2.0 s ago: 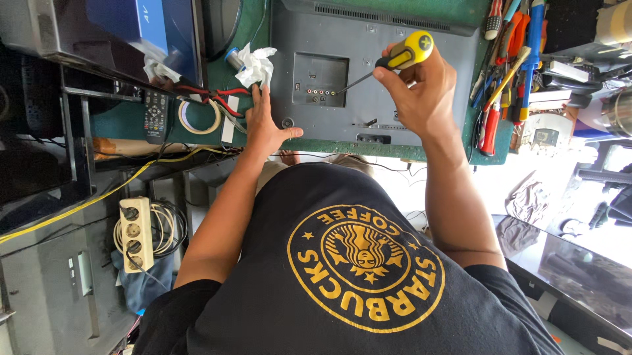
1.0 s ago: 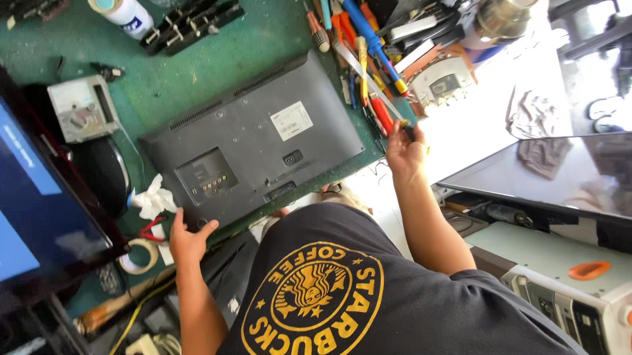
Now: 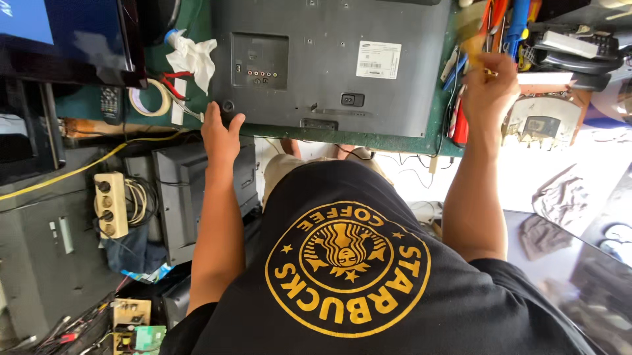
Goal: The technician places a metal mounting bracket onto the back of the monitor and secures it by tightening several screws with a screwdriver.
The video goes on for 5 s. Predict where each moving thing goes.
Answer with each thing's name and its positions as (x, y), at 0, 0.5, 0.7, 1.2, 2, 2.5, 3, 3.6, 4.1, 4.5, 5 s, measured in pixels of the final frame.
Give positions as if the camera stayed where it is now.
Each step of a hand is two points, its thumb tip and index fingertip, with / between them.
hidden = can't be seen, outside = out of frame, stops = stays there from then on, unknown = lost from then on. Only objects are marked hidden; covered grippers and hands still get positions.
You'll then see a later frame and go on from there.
yellow-handled paintbrush: (474, 47) (359, 100) (356, 99) (354, 95) (276, 53) (258, 59) (241, 62) (252, 68) (264, 30) (255, 66) (249, 37)
right hand: (476, 70)/(475, 63) (348, 101)/(347, 98) (351, 103)/(351, 101) (345, 91)/(344, 96) (274, 68)/(267, 68) (251, 68)/(252, 68) (237, 63)/(236, 66) (237, 76)/(237, 73) (267, 50)/(265, 48) (238, 61)/(242, 63) (239, 55)/(236, 53)

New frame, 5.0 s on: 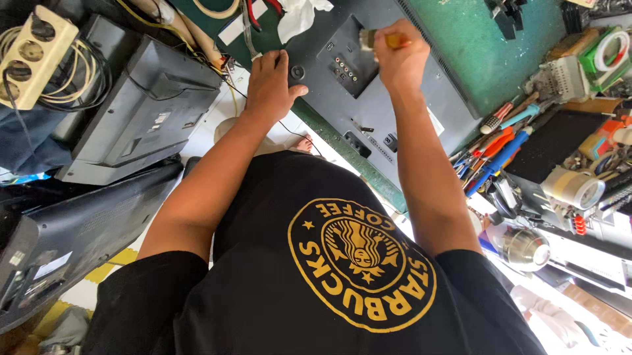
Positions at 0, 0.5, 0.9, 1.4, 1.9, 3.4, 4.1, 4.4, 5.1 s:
yellow-handled paintbrush: (383, 40) (375, 62) (306, 68) (360, 52) (372, 40) (361, 70) (376, 87) (458, 57) (493, 179)
left hand: (307, 87)/(283, 52) (306, 87)/(283, 51) (306, 94)/(284, 51) (298, 96)/(284, 48) (308, 96)/(283, 48) (305, 97)/(281, 48) (305, 93)/(281, 46) (306, 94)/(284, 46) (359, 79)/(361, 58)
right hand: (371, 50)/(374, 49) (373, 80)/(367, 77) (307, 64)/(313, 69) (361, 47)/(361, 51) (381, 39)/(374, 45) (371, 59)/(376, 74) (391, 75)/(388, 79) (470, 45)/(471, 50) (491, 173)/(499, 176)

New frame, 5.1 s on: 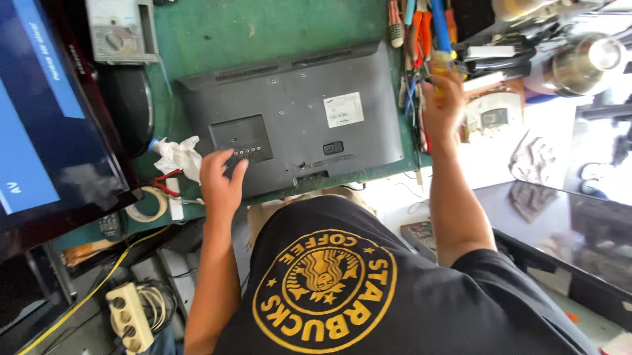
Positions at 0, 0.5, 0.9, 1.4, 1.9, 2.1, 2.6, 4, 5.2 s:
yellow-handled paintbrush: (441, 71) (450, 76) (450, 76) (450, 76) (450, 76) (450, 76) (450, 76) (445, 133) (365, 108)
black metal mounting bracket: outside outside outside outside outside (283, 6) (313, 31) (312, 112) (296, 118)
left hand: (244, 162)/(230, 152) (247, 103)/(225, 79) (258, 84)/(232, 70) (250, 11)/outside (261, 36)/(255, 35) (259, 44)/(253, 42) (289, 74)/(283, 79) (274, 122)/(268, 122) (269, 132)/(273, 142)
right hand: (420, 81)/(429, 75) (361, 135)/(384, 108) (359, 139)/(391, 107) (366, 150)/(391, 122) (366, 150)/(391, 123) (366, 149)/(390, 121) (372, 152)/(395, 126) (442, 157)/(440, 145) (362, 116)/(357, 115)

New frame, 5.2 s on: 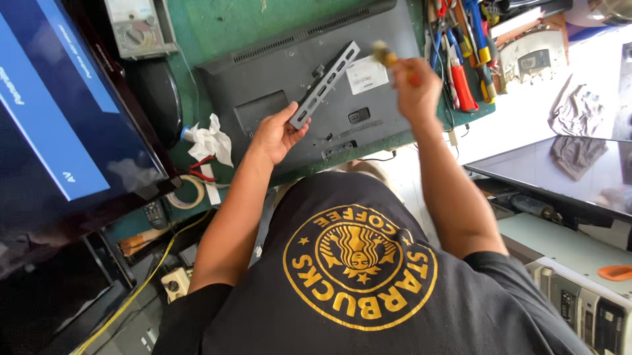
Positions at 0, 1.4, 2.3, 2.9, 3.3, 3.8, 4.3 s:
yellow-handled paintbrush: (395, 64) (394, 76) (375, 89) (364, 102) (364, 87) (395, 69) (386, 53)
black metal mounting bracket: (323, 86) (337, 100) (344, 89) (349, 84) (350, 94) (351, 99) (345, 97)
left hand: (297, 104)/(301, 115) (330, 124)/(317, 104) (325, 118)/(321, 95) (329, 113)/(326, 92) (335, 118)/(337, 121) (329, 125)/(331, 129) (319, 124)/(324, 129)
right hand: (392, 74)/(387, 73) (401, 80)/(402, 71) (382, 93)/(375, 86) (373, 95)/(372, 91) (381, 66)/(377, 67) (389, 64)/(401, 60) (395, 50)/(394, 50)

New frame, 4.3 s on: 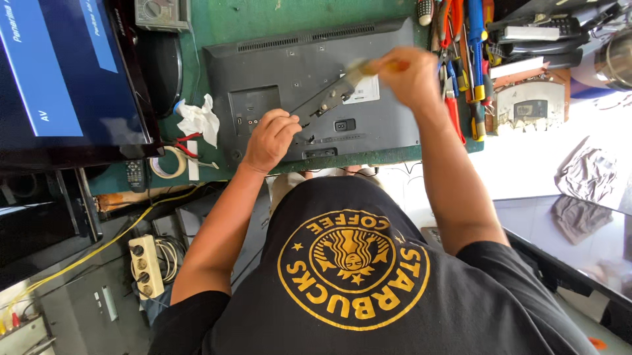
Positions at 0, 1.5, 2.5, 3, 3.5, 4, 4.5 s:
yellow-handled paintbrush: (375, 67) (365, 69) (321, 108) (344, 85) (308, 117) (351, 79) (430, 94)
black metal mounting bracket: (325, 100) (305, 92) (313, 88) (309, 97) (293, 81) (292, 89) (298, 85)
left hand: (296, 121)/(299, 126) (283, 117)/(279, 99) (286, 115)/(284, 94) (279, 131)/(282, 109) (285, 121)/(286, 117) (266, 137)/(288, 132) (307, 129)/(291, 112)
right hand: (382, 66)/(382, 65) (370, 78)/(368, 75) (331, 112)/(326, 110) (348, 98)/(347, 92) (336, 123)/(331, 122) (366, 80)/(361, 92) (424, 101)/(426, 99)

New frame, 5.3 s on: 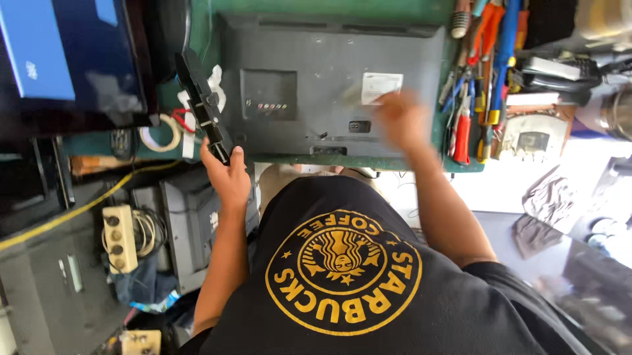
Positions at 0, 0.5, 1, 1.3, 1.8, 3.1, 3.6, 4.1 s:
yellow-handled paintbrush: (367, 100) (318, 123) (288, 116) (288, 115) (388, 90) (492, 137) (478, 102) (453, 107)
black metal mounting bracket: (202, 108) (205, 111) (208, 117) (215, 119) (238, 119) (352, 70) stops
left hand: (234, 150)/(207, 141) (236, 152)/(210, 139) (237, 155)/(212, 141) (243, 154)/(219, 139) (259, 154)/(232, 137) (351, 116)/(336, 88) (345, 130)/(334, 102) (289, 121)/(286, 106)
right hand: (393, 109)/(390, 104) (334, 116)/(325, 116) (297, 111)/(294, 117) (292, 116)/(292, 120) (382, 100)/(373, 99) (493, 155)/(503, 151) (482, 130)/(489, 124) (470, 152)/(491, 143)

